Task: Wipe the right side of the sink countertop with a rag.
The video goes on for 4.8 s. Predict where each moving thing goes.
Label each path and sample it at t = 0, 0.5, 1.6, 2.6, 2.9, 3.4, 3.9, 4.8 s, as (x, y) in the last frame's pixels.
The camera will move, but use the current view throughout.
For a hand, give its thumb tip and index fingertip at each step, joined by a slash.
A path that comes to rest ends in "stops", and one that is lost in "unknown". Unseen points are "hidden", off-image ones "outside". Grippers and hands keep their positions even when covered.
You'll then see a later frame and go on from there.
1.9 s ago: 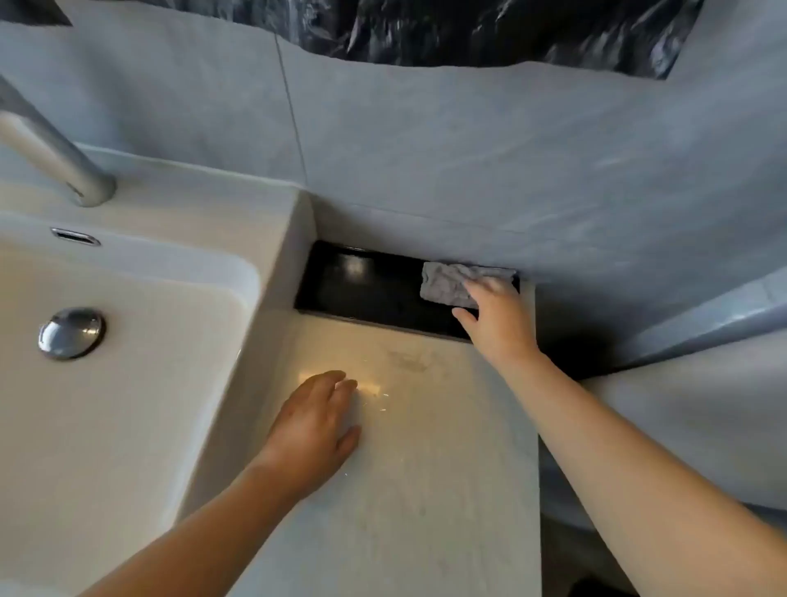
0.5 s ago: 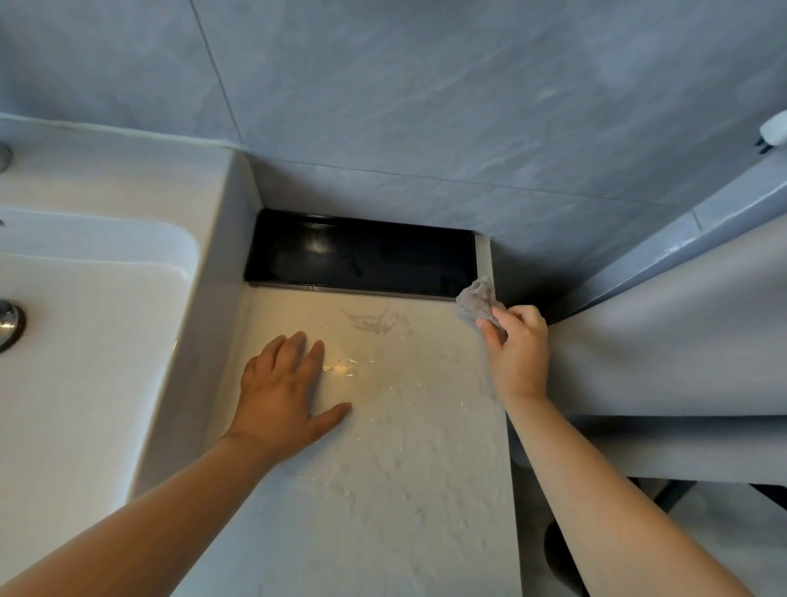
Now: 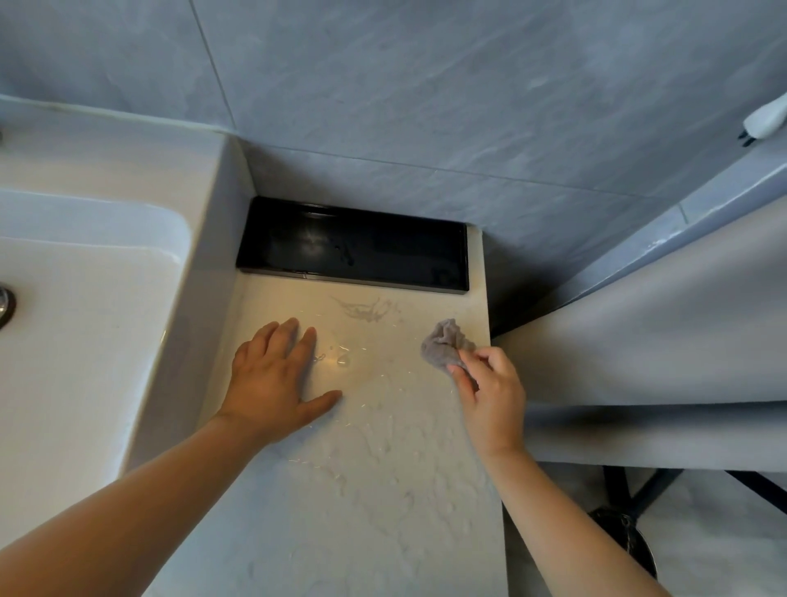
small gray rag: (445, 346) (434, 298) (394, 297) (355, 293) (324, 339) (314, 298) (285, 341) (291, 348)
left hand: (339, 391)/(311, 324) (338, 391)/(311, 324) (317, 401)/(282, 344) (296, 423)/(253, 353) (296, 421)/(253, 355) (277, 461)/(240, 415) stops
right hand: (453, 365)/(459, 354) (446, 313)/(451, 302) (405, 307)/(408, 294) (363, 307)/(368, 290) (339, 358)/(338, 337) (323, 301)/(325, 286) (295, 355)/(297, 335) (301, 365)/(303, 345)

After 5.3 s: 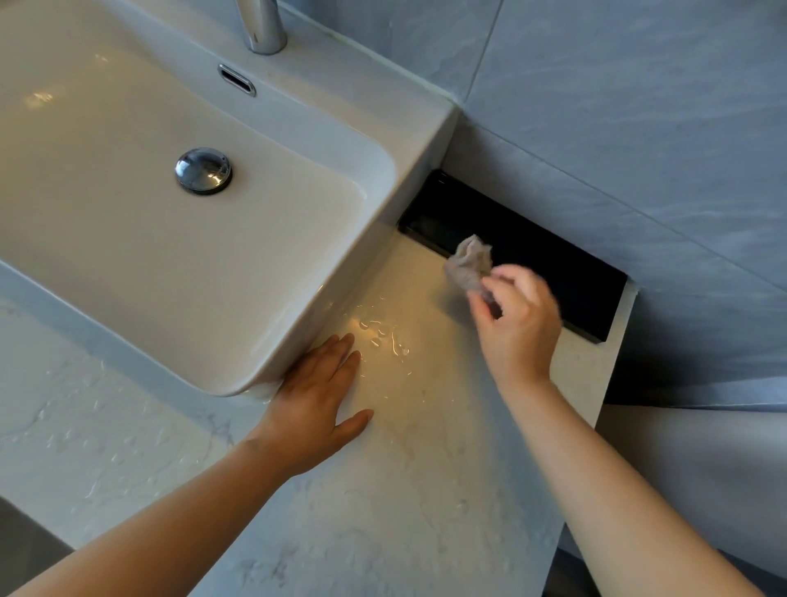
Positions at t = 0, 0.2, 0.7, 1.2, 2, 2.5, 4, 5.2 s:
small gray rag: (470, 266) (440, 317) (430, 278) (367, 288) (343, 324) (405, 250) (442, 335) (516, 394)
left hand: (373, 405)/(351, 360) (372, 406)/(353, 354) (365, 410)/(356, 341) (347, 420)/(340, 375) (293, 470)/(295, 419) (297, 476)/(295, 420) (299, 484)/(293, 419) (321, 537)/(309, 468)
right hand: (474, 294)/(482, 287) (440, 342)/(449, 331) (431, 301)/(439, 291) (374, 307)/(378, 287) (348, 342)/(348, 331) (406, 265)/(413, 251) (447, 356)/(455, 335) (516, 411)/(527, 390)

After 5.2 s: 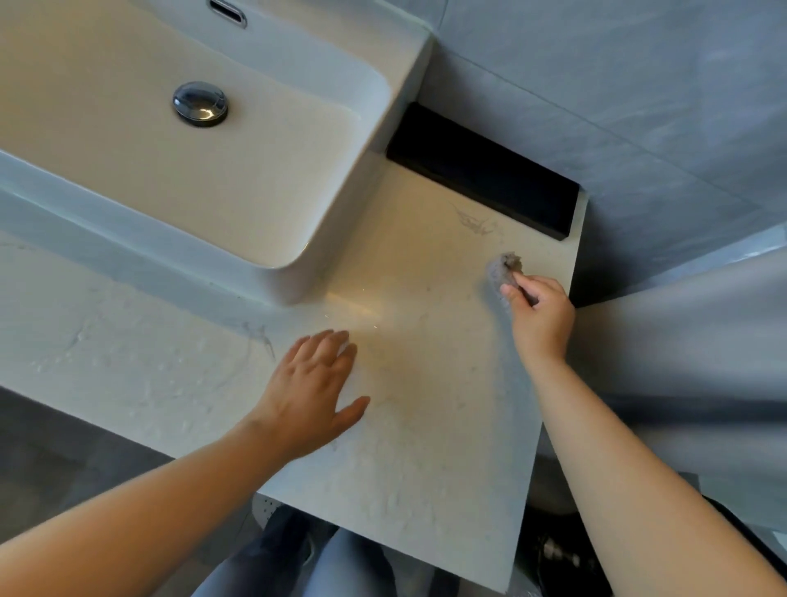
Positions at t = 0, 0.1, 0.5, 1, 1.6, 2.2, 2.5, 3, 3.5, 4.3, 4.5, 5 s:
small gray rag: (505, 275) (504, 270) (461, 327) (535, 295) (492, 392) (513, 379) (489, 456) (509, 350) (441, 459) (437, 386) (412, 422) (446, 318)
left hand: (366, 395)/(340, 357) (373, 403)/(348, 370) (377, 410)/(352, 363) (397, 416)/(357, 360) (412, 427)/(377, 352) (422, 478)/(397, 411) (423, 483)/(399, 410) (427, 474)/(401, 406) (382, 458)/(346, 395) (373, 465)/(342, 404) (373, 458)/(347, 398) (363, 457)/(341, 390)
right hand: (507, 286)/(514, 271) (507, 283)/(513, 269) (467, 345)/(470, 325) (538, 310)/(543, 292) (496, 412)/(498, 392) (518, 400)/(522, 380) (497, 476)/(494, 452) (511, 365)/(516, 345) (448, 481)/(445, 457) (443, 405)/(444, 385) (423, 442)/(423, 416) (449, 333)/(452, 316)

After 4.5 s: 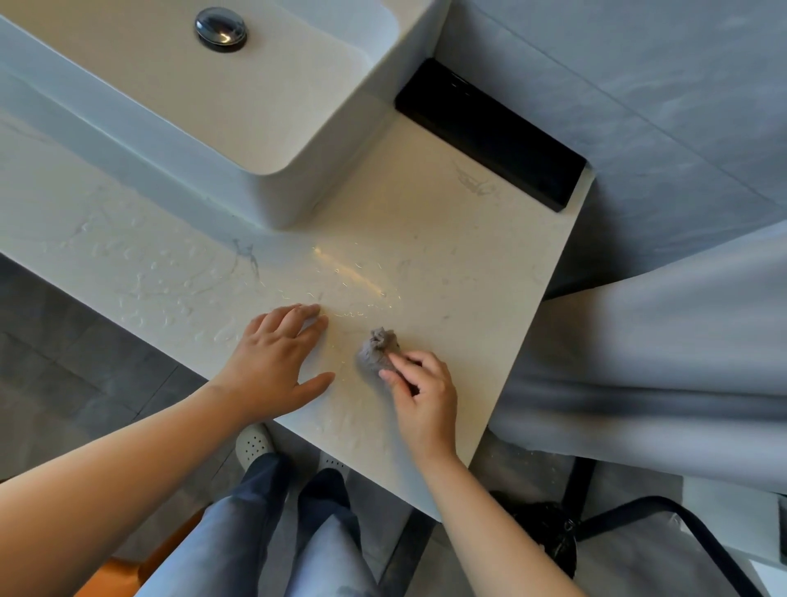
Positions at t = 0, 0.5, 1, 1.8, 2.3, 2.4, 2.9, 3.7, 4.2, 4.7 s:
small gray rag: (378, 352) (428, 265) (350, 330) (339, 298) (380, 210) (376, 209) (312, 279) (288, 249) (323, 216) (251, 314)
left hand: (334, 374)/(321, 324) (323, 369)/(316, 313) (270, 343)/(258, 301) (266, 344)/(260, 306) (265, 343)/(260, 308) (265, 343)/(260, 307) (237, 319)/(234, 283) (232, 328)/(225, 284) (229, 330)/(224, 285) (213, 374)/(209, 336)
right hand: (385, 371)/(389, 348) (428, 280)/(434, 265) (354, 349)/(360, 327) (345, 317)/(349, 295) (383, 223)/(389, 211) (377, 224)/(383, 211) (317, 296)/(320, 276) (293, 267)/(294, 251) (328, 234)/(331, 219) (259, 327)/(257, 310)

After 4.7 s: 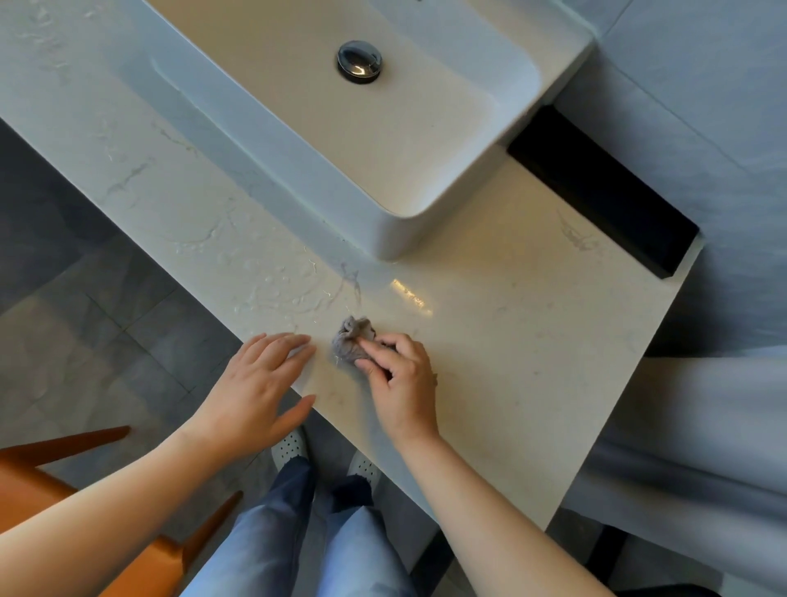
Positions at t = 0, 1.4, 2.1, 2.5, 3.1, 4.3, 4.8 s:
small gray rag: (354, 341) (538, 474) (526, 496) (491, 460) (458, 470) (440, 380) (333, 410)
left hand: (316, 396)/(310, 355) (361, 478)/(358, 403) (361, 484)/(361, 401) (361, 484)/(360, 401) (331, 442)/(329, 385) (308, 437)/(313, 384) (272, 387)/(274, 338)
right hand: (361, 356)/(359, 337) (536, 497)/(550, 478) (523, 512)/(536, 495) (484, 479)/(497, 462) (459, 487)/(471, 465) (438, 395)/(452, 378) (332, 432)/(343, 408)

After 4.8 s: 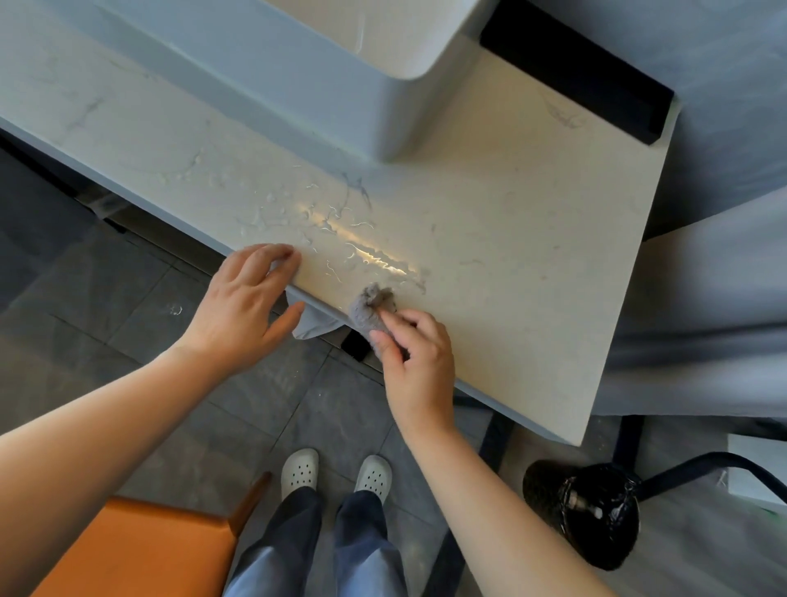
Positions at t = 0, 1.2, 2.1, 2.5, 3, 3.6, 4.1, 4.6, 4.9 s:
small gray rag: (371, 310) (360, 287) (331, 259) (369, 223) (365, 191) (309, 260) (359, 164) (293, 207) (265, 232)
left hand: (302, 301)/(291, 257) (292, 313)/(289, 263) (274, 269)/(267, 238) (274, 259)/(253, 225) (276, 257)/(252, 223) (251, 246)/(252, 226) (244, 254)/(251, 224) (202, 226)/(200, 207) (201, 227)/(199, 207)
right hand: (376, 331)/(381, 307) (367, 302)/(373, 279) (338, 281)/(339, 258) (378, 239)/(382, 218) (373, 206)/(374, 190) (318, 269)/(316, 247) (369, 181)/(370, 162) (302, 227)/(302, 206) (279, 244)/(275, 217)

